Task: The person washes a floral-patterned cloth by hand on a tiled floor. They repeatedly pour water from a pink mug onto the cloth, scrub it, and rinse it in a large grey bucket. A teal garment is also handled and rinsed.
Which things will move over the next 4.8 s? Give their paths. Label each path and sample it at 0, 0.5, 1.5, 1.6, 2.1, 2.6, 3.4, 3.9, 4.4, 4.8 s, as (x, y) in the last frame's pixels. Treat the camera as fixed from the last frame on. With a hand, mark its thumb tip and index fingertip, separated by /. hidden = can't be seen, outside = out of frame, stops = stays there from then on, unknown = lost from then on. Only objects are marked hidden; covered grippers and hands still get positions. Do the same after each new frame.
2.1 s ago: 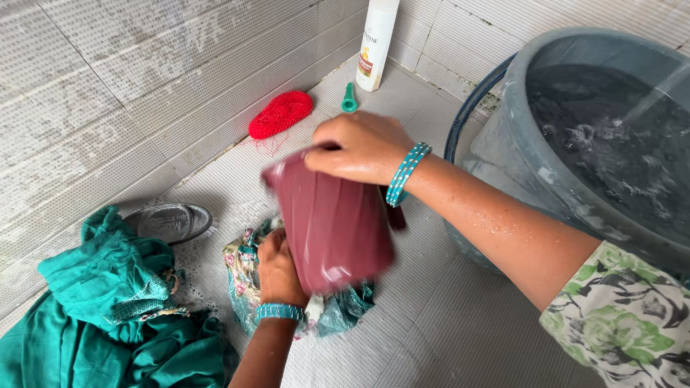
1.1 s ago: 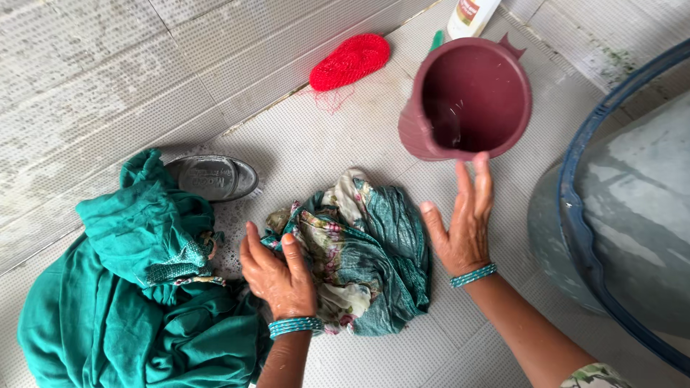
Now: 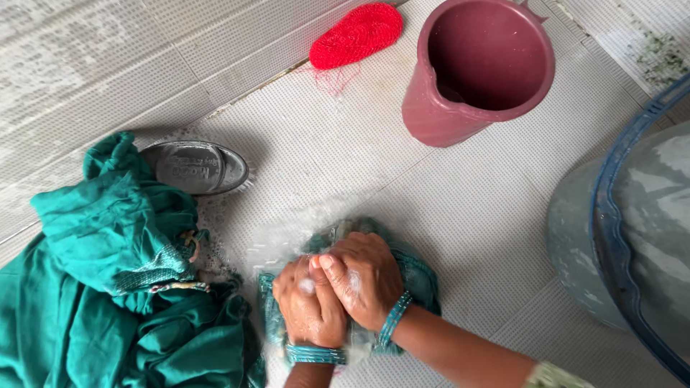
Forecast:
teal floral-patterned cloth: (356, 282) (345, 283) (345, 291) (344, 287) (347, 282) (323, 239) (340, 261) (340, 284) (343, 294) (340, 297)
left hand: (319, 255)/(320, 248) (303, 254)/(295, 246) (368, 294)/(326, 280) (357, 283)/(324, 276) (321, 251)/(319, 258) (301, 188)/(293, 214) (281, 170)/(262, 187) (301, 216)/(297, 217) (317, 291)/(317, 280) (300, 216)/(273, 187)
right hand: (326, 252)/(329, 255) (320, 252)/(328, 260) (333, 321)/(336, 273) (334, 315)/(337, 266) (330, 303)/(326, 244) (313, 256)/(336, 213) (330, 164)/(331, 163) (314, 219)/(320, 218) (327, 297)/(324, 289) (305, 218)/(307, 176)

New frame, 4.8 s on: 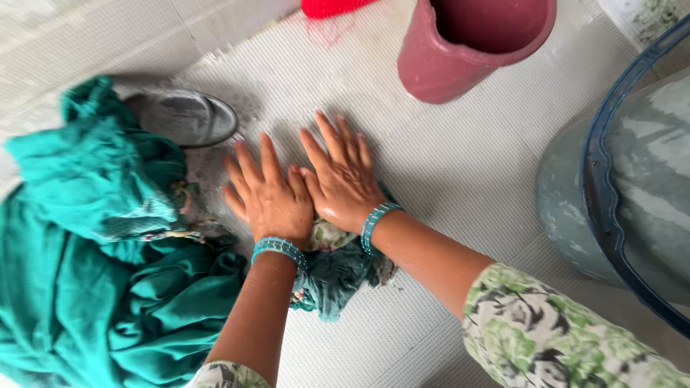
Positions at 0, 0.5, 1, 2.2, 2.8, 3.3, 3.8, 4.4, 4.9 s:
teal floral-patterned cloth: (336, 250) (358, 280) (341, 228) hidden hidden hidden hidden hidden hidden
left hand: (295, 169)/(265, 139) (378, 277)/(340, 261) (357, 250)/(337, 235) (272, 80)/(288, 126) (341, 159)/(327, 151) outside unknown
right hand: (300, 169)/(302, 126) (343, 315)/(353, 259) (340, 298)/(345, 229) (392, 131)/(418, 109) (425, 225)/(428, 209) unknown

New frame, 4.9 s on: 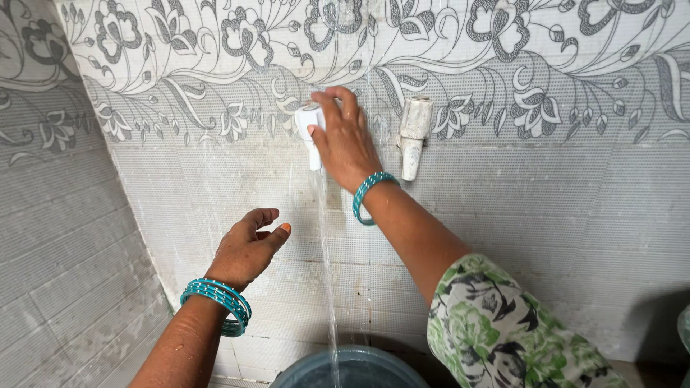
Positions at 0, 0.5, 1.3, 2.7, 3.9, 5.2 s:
left hand: (289, 228)/(273, 215) (290, 213)/(273, 202) (288, 219)/(275, 214) (263, 229)/(255, 228) outside outside
right hand: (313, 130)/(317, 96) (308, 117)/(312, 104) (304, 136)/(307, 115) (291, 129)/(317, 102) outside outside

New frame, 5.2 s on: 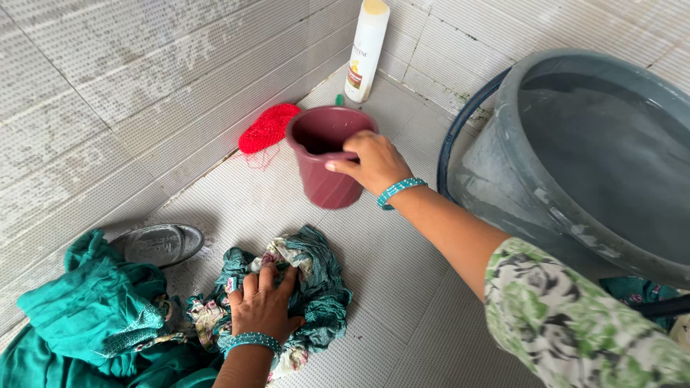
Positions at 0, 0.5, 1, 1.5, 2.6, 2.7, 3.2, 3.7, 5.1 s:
pink plastic mug: (330, 154) (439, 36) (689, 86) (661, 134) (573, 84) (569, 85) (588, 79) (563, 88) (573, 131)
teal floral-patterned cloth: (282, 296) (271, 293) (263, 286) (331, 283) (327, 285) (327, 285) (327, 285) (327, 285) (321, 272)
left hand: (302, 325)/(293, 266) (330, 323)/(305, 300) (288, 236)/(280, 241) (377, 258)/(372, 240) (345, 204)/(360, 218) (342, 207)/(353, 215) (344, 215)/(349, 228) (335, 223)/(344, 223) (247, 263)/(244, 263)
right hand: (329, 165)/(350, 158) (462, 39)/(503, 22) (680, 119)/outside (623, 189)/(616, 163) (592, 166)/(630, 162) (587, 175)/(628, 168) (595, 164)/(644, 157) (541, 185)/(559, 185) (315, 319)/(308, 257)

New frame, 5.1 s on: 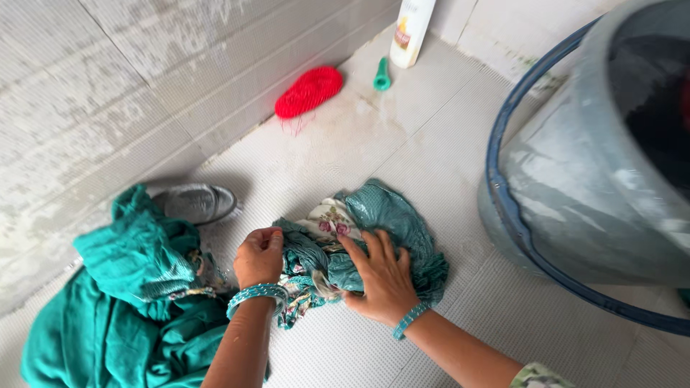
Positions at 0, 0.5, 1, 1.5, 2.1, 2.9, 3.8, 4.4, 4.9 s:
teal floral-patterned cloth: (354, 248) (328, 237) (343, 208) (354, 248) (350, 256) (348, 274) (354, 281) (338, 239) (345, 253)
left hand: (279, 232)/(276, 232) (249, 239)/(242, 242) (314, 164)/(323, 178) (321, 191)/(321, 202) (335, 223)/(303, 211) (357, 274)/(346, 270) (336, 260)/(326, 263) (268, 238)/(260, 227) (340, 292)/(299, 222)
right hand: (344, 296)/(341, 231) (369, 272)/(356, 234) (359, 178)/(345, 179) (381, 185)/(357, 196) (334, 208)/(352, 187) (350, 256)/(353, 243) (394, 213)/(382, 213) (404, 212)/(412, 183) (380, 269)/(389, 228)

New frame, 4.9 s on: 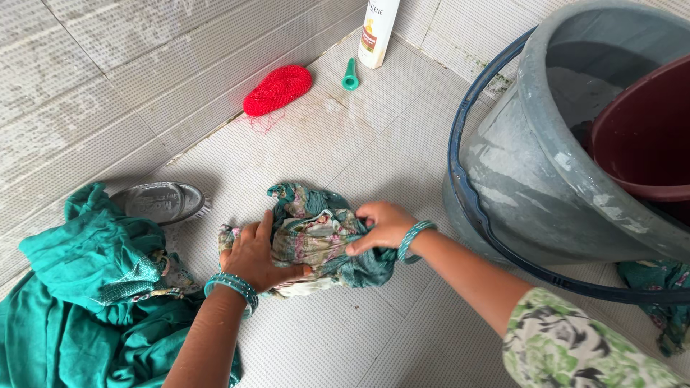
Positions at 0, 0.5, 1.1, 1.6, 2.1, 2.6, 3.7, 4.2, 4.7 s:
teal floral-patterned cloth: (315, 239) (335, 284) (319, 266) (321, 263) (325, 264) stops
left hand: (310, 279)/(268, 211) (299, 259)/(271, 244) (258, 226)/(253, 198) (272, 216)/(273, 219) (310, 191)/(322, 191) (257, 202)/(261, 204) (318, 259)/(300, 241) (264, 226)/(274, 226) (246, 232)/(248, 224)
right hand: (349, 255)/(359, 217) (367, 229)/(374, 218) (366, 186)/(360, 166) (348, 260)/(339, 228) (300, 236)/(289, 206) (353, 201)/(343, 199) (371, 217)/(371, 221) (377, 184)/(369, 182) (338, 248)/(349, 228)

